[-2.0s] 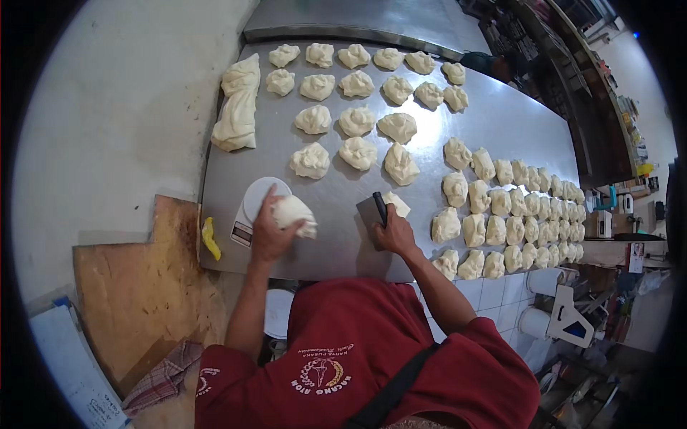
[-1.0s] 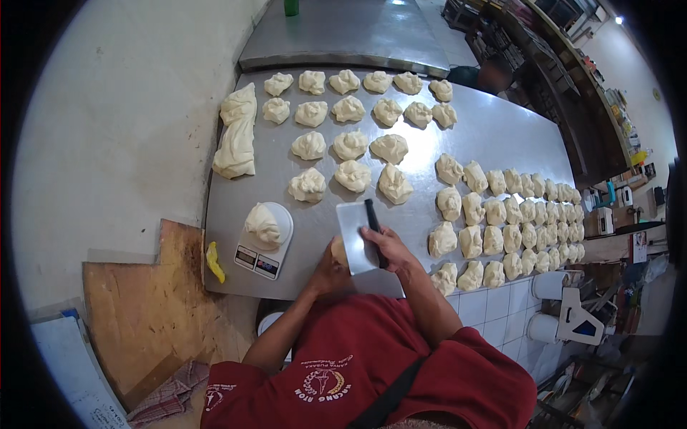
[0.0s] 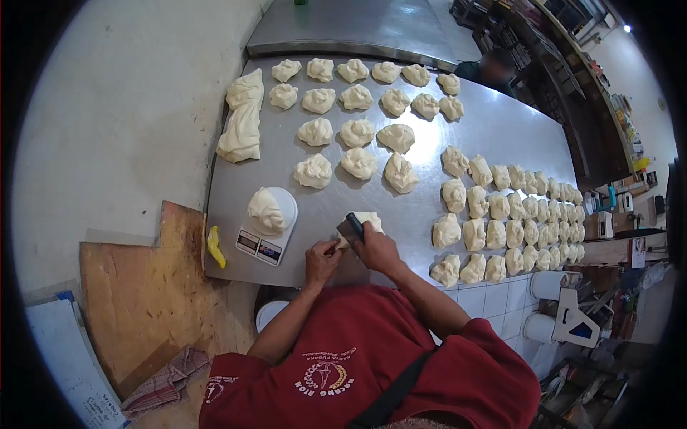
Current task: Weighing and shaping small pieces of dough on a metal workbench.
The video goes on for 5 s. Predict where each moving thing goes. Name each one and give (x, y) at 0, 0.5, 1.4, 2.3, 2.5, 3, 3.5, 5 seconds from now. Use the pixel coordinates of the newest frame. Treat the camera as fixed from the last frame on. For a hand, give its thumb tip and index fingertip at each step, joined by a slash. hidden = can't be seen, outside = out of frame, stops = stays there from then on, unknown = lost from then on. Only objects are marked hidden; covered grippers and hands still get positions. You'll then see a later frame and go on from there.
metal dough scraper with black handle: (351, 228) (346, 226) (357, 232) (357, 229) (364, 237) (354, 238) (347, 236) (356, 247)
left hand: (339, 252)/(336, 242) (335, 244)/(335, 238) (326, 243)/(323, 229) (313, 237)/(315, 221) (339, 242)/(341, 229) (335, 246)/(334, 241) (270, 211)/(265, 198) (274, 205)/(262, 187)
right hand: (359, 243)/(367, 231) (350, 238)/(360, 228) (354, 233)/(363, 228) (354, 226)/(357, 226) (362, 235)/(364, 231) (352, 245)/(363, 239) (348, 241)/(358, 234) (356, 249)/(366, 245)

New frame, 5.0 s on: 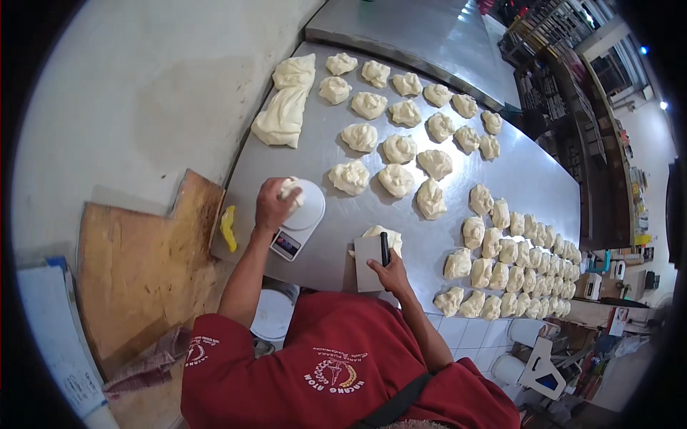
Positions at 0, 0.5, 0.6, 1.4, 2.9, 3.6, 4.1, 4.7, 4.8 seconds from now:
metal dough scraper with black handle: (371, 261) (385, 255) (393, 255) (418, 245) (401, 253) (418, 252) (391, 239) (382, 235) (385, 243)
round dough portion: (290, 194) (325, 117) (325, 122) stops
round dough portion: (386, 238) (386, 238) (386, 238) (390, 246) (295, 201) (295, 201) (295, 201) (298, 198) (302, 198)
left hand: (301, 199)/(293, 178) (333, 117)/(326, 103) (335, 125)/(327, 112) (376, 269)/(387, 235) (360, 261)/(370, 251) (377, 255)/(370, 246) (379, 255)/(379, 247) (295, 205)/(293, 192) (315, 212)/(310, 195)
right hand: (371, 262)/(381, 261) (382, 257)/(389, 252) (394, 255)/(400, 254) (415, 252)/(425, 251) (401, 246)/(400, 249) (423, 248)/(419, 250) (399, 250)/(408, 241) (384, 239)/(394, 233) (385, 244)/(391, 240)

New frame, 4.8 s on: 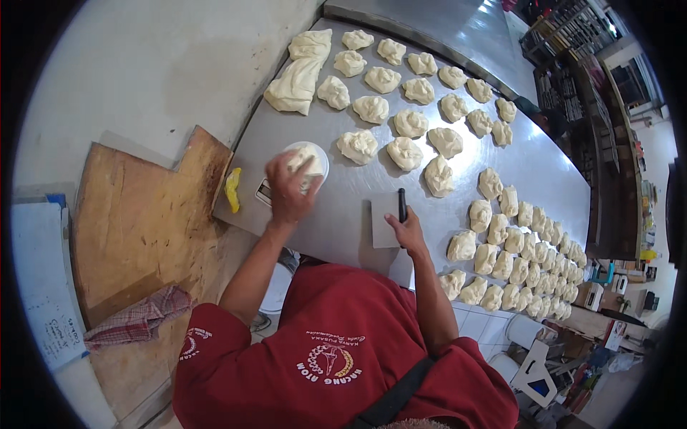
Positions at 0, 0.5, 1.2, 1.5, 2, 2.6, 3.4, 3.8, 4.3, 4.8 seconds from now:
metal dough scraper with black handle: (389, 217) (402, 229) (345, 195) (311, 174) (305, 162) (412, 187) (404, 227) (412, 231) (409, 227) (398, 208)
round dough portion: (306, 164) (299, 166) (295, 166) (276, 159) (276, 159) (276, 159) (293, 126) (315, 116) (316, 123) (316, 123)
left hand: (317, 176)/(314, 159) (382, 214)/(387, 202) (286, 173)/(283, 160) (288, 173)/(288, 167) (306, 194)/(308, 186) (380, 227)/(383, 212) (299, 122)/(292, 116) (340, 132)/(329, 115) (367, 210)/(371, 198) (308, 118)/(287, 89)
right hand: (388, 218)/(395, 214) (402, 229)/(403, 225) (343, 198)/(355, 195) (311, 179)/(325, 172) (304, 177)/(318, 171) (409, 190)/(415, 183) (404, 226)/(409, 221) (414, 232)/(419, 228) (410, 226)/(412, 224) (398, 208)/(401, 207)

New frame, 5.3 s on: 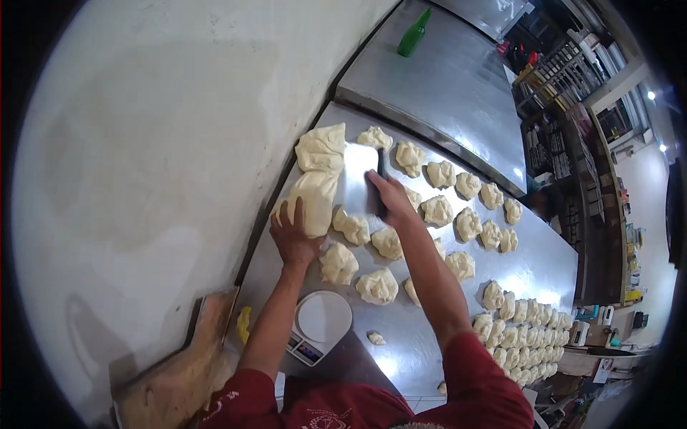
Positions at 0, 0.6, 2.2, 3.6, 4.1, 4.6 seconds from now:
metal dough scraper with black handle: (363, 179) (333, 146) (627, 354) (402, 235) (360, 125) (325, 148)
long slab of dough: (316, 180) (316, 189) (476, 401) (400, 362) (388, 357) (392, 358)
left hand: (319, 237)/(301, 201) (312, 228)/(300, 203) (247, 366)/(227, 351) (373, 374)/(368, 357) (370, 376)/(371, 360) (369, 377)/(372, 362)
right hand: (371, 174)/(366, 179) (338, 140)/(332, 148) (629, 319)/(641, 295) (403, 237)/(410, 227) (360, 130)/(369, 126) (334, 154)/(331, 140)

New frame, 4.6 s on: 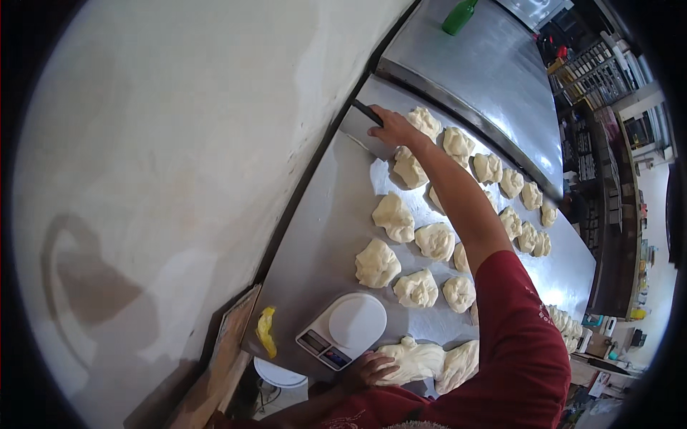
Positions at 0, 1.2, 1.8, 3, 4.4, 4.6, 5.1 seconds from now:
metal dough scraper with black handle: (363, 125) (389, 118) (366, 130) (417, 361) (439, 360) (440, 364) (444, 372)
long slab of dough: (421, 363) (414, 363) (410, 362) (389, 362) stops
left hand: (395, 380)/(400, 365) (399, 379)/(399, 361) (397, 376)/(397, 359) (385, 314)/(390, 295) (354, 127)/(353, 128) (356, 133)/(358, 131) (404, 316)/(408, 306)
right hand: (373, 133)/(370, 116) (391, 117)/(401, 111) (372, 132)/(375, 117) (419, 368)/(426, 353) (439, 364)/(447, 354) (439, 367)/(446, 360) (445, 376)/(448, 368)

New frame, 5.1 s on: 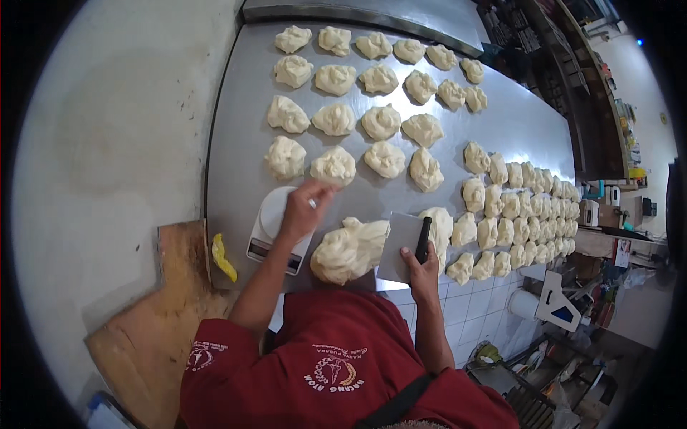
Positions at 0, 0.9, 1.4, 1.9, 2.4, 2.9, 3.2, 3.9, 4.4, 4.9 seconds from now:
metal dough scraper with black handle: (405, 247) (411, 242) (490, 253) (414, 246) (390, 243) (369, 241) (355, 237) (357, 244) (384, 251) (369, 253)
long slab of dough: (349, 250) (361, 243) (428, 259) (371, 242) (360, 242) (384, 239) (382, 237) (388, 232) (362, 259) (376, 323)
round dough portion: hidden hidden hidden hidden hidden (347, 251) (343, 252) (288, 208) stops
left hand: (326, 196)/(328, 186) (350, 260)/(342, 234) (407, 276)/(425, 244) (360, 260)/(359, 230) (357, 267)/(352, 233) (353, 269)/(349, 236) (348, 270)/(343, 242) (283, 224)/(278, 195) (358, 267)/(353, 260) (355, 272)/(350, 262)
right hand: (404, 249)/(410, 243) (410, 252)/(419, 235) (485, 258)/(490, 246) (414, 256)/(424, 239) (392, 257)/(404, 241) (371, 258)/(381, 244) (360, 257)/(367, 247) (359, 250)/(367, 237) (383, 258)/(389, 245) (377, 263)/(384, 249)

